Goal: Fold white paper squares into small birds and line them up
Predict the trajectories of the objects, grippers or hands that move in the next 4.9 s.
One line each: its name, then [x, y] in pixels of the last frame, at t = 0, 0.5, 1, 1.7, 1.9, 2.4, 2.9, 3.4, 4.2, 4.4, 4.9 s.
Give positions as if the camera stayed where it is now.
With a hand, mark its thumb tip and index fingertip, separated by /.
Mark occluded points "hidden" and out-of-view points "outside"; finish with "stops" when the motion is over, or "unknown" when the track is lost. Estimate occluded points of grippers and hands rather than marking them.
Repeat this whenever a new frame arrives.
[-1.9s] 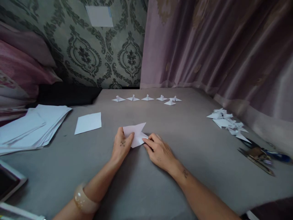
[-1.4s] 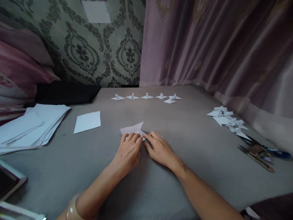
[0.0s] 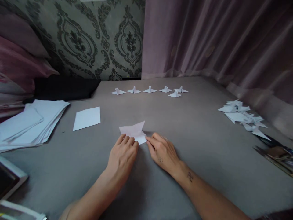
left hand: [133, 147]/[134, 152] [138, 144]/[140, 144] [142, 137]/[142, 140] [142, 136]/[141, 140] [143, 136]/[141, 140] [143, 136]/[142, 140] [143, 136]/[141, 140] [143, 136]/[142, 140] [124, 138]/[131, 141] [133, 139]/[133, 141] [133, 133]/[131, 140]
right hand: [149, 142]/[145, 142] [150, 141]/[146, 142] [151, 139]/[149, 141] [152, 139]/[150, 141] [154, 139]/[151, 140] [155, 146]/[146, 139] [157, 147]/[149, 143] [150, 149]/[143, 142] [147, 150]/[143, 146] [146, 150]/[143, 144] [142, 152]/[142, 139]

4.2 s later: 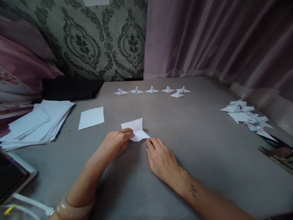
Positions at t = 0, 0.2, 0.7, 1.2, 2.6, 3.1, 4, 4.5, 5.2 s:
partly folded white paper: [136, 130] [136, 128] [136, 127] [136, 127] [136, 127] [136, 127] [153, 129] [152, 130] [150, 129]
left hand: [127, 138]/[134, 140] [136, 138]/[136, 140] [136, 133]/[134, 139] [136, 132]/[132, 139] [135, 133]/[132, 137] [134, 134]/[132, 139] [142, 143]/[145, 139] [139, 143]/[140, 149] [142, 140]/[145, 143]
right hand: [150, 149]/[146, 145] [148, 149]/[145, 143] [144, 151]/[145, 139] [144, 150]/[145, 140] [140, 150]/[142, 136] [136, 151]/[140, 135] [153, 143]/[152, 142] [154, 144]/[153, 144] [152, 138]/[154, 141]

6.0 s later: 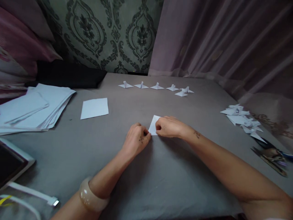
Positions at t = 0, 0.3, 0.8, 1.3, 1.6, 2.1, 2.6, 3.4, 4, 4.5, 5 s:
partly folded white paper: [154, 125] [154, 125] [155, 124] [160, 128] [163, 126] [162, 125] [158, 127] stops
left hand: [148, 134]/[149, 136] [147, 133]/[148, 134] [148, 135]/[156, 135] [152, 138]/[158, 139] [152, 139]/[158, 138] [153, 140]/[159, 138] [156, 146]/[157, 136] [149, 138]/[148, 138] [147, 136]/[146, 139] [145, 134]/[145, 137] [144, 132]/[143, 134]
right hand: [162, 131]/[159, 134] [161, 132]/[158, 134] [160, 135]/[158, 135] [163, 121]/[160, 123] [174, 135]/[170, 131] [168, 140]/[164, 132] [168, 143]/[158, 134] [163, 147]/[158, 135] [159, 149]/[155, 138] [153, 150]/[149, 139] [167, 134]/[160, 124]

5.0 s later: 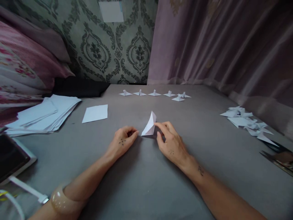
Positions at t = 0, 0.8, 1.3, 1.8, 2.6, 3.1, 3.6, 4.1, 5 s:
partly folded white paper: [150, 125] [148, 129] [139, 126] [138, 130] [138, 131] [138, 130] [140, 127] [142, 126] [142, 126]
left hand: [138, 133]/[138, 136] [131, 140]/[145, 133] [136, 136]/[141, 137] [138, 140]/[143, 140] [141, 140]/[140, 144] [135, 141]/[138, 144] [140, 135]/[140, 138] [143, 133]/[139, 136] [145, 134]/[139, 135]
right hand: [160, 134]/[153, 125] [165, 134]/[157, 132] [166, 131]/[157, 123] [153, 142]/[147, 140] [151, 141]/[150, 143] [150, 140]/[149, 143] [151, 139]/[150, 141] [152, 137]/[151, 141] [159, 145]/[148, 141]

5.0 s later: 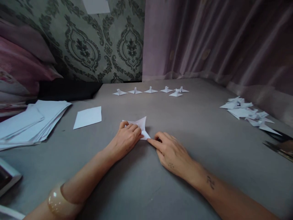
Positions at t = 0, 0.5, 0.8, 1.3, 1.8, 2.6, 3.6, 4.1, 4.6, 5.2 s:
partly folded white paper: [140, 127] [140, 127] [140, 127] [140, 127] [136, 128] [138, 128] [151, 131] [150, 129] [149, 128] [146, 128]
left hand: [143, 135]/[138, 137] [143, 134]/[138, 136] [143, 134]/[138, 136] [141, 135]/[138, 135] [131, 133]/[128, 138] [132, 133]/[132, 134] [142, 140]/[142, 142] [141, 140]/[142, 143] [140, 139]/[142, 142] [140, 138]/[140, 141]
right hand: [159, 146]/[147, 142] [161, 149]/[147, 141] [164, 151]/[152, 146] [147, 149]/[142, 146] [145, 149]/[140, 144] [145, 142]/[141, 140] [165, 142]/[151, 139] [152, 142]/[152, 144] [151, 135]/[150, 138] [150, 132]/[151, 137]

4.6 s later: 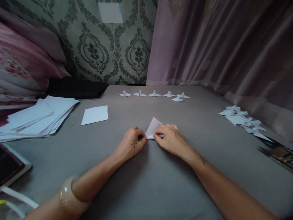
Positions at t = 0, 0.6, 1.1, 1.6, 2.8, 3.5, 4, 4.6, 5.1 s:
left hand: [145, 137]/[147, 141] [145, 137]/[145, 140] [145, 137]/[143, 138] [141, 132]/[145, 131] [150, 141]/[157, 141] [147, 141]/[156, 139] [147, 140]/[154, 141] [147, 136]/[145, 136] [147, 135]/[146, 135]
right hand: [156, 134]/[155, 138] [155, 132]/[155, 136] [154, 132]/[154, 135] [154, 133]/[154, 135] [157, 122]/[153, 124] [164, 140]/[156, 135] [164, 145]/[155, 140] [160, 148]/[154, 141] [156, 149]/[152, 141]

